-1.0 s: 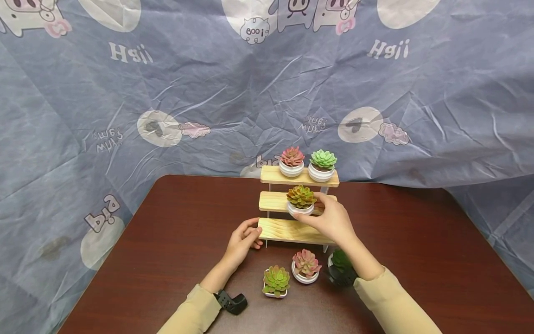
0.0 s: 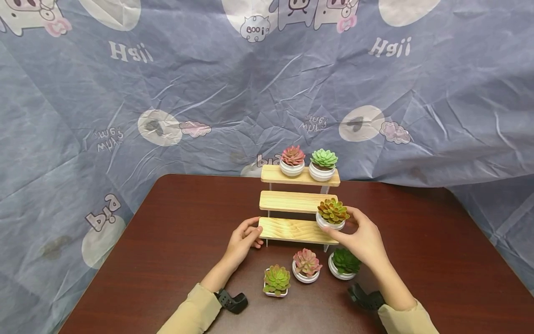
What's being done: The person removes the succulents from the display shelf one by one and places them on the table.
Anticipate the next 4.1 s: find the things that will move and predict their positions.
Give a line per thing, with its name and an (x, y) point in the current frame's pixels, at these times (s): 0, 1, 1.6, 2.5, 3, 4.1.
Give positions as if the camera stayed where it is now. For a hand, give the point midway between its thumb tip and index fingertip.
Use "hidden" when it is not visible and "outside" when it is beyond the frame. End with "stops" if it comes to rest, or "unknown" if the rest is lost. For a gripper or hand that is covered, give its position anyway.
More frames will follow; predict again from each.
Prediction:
yellow-brown succulent in white pot: (332, 214) (353, 222) (364, 225) (363, 233) stops
right hand: (339, 218) (360, 225) (372, 228) (372, 237) (370, 237) (370, 229)

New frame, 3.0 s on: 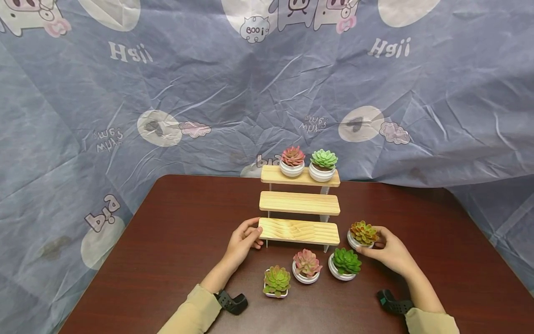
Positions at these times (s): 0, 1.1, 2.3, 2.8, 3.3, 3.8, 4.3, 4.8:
right hand: (370, 238) (369, 229) (359, 199) (348, 189) (336, 185) (336, 178) (337, 172) (335, 168)

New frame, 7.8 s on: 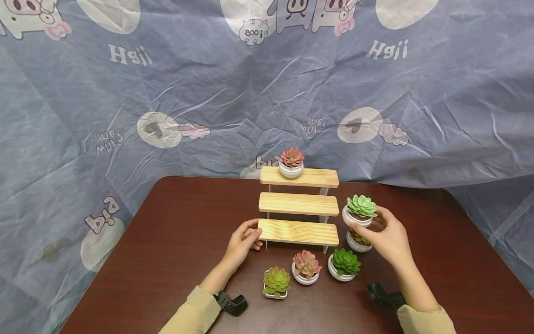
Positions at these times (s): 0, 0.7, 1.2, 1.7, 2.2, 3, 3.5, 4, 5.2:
mint green succulent in white pot: (360, 212) (371, 220) (382, 218) (394, 220) (393, 225) (388, 233) stops
right hand: (367, 215) (377, 224) (387, 223) (401, 224) (401, 229) (396, 236) (397, 232) (398, 210) (358, 181)

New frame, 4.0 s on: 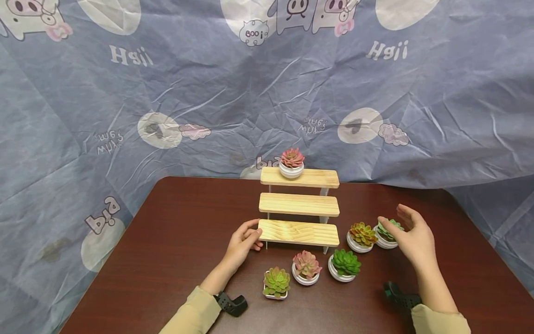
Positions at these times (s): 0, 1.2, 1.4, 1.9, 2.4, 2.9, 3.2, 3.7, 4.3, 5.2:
right hand: (398, 210) (359, 182) (350, 180) (332, 178) (328, 178) (320, 175) (313, 174) (303, 171) stops

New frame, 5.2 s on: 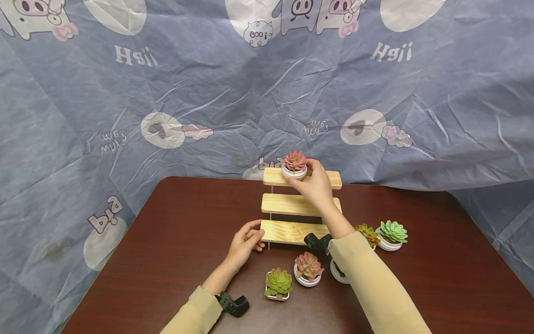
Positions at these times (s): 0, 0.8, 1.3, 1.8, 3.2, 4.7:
red-pink succulent in white pot: (295, 166) (302, 172) (312, 181) (321, 198) (359, 237) (387, 261)
right hand: (302, 170) (309, 177) (319, 186) (329, 203) (365, 236) (391, 264)

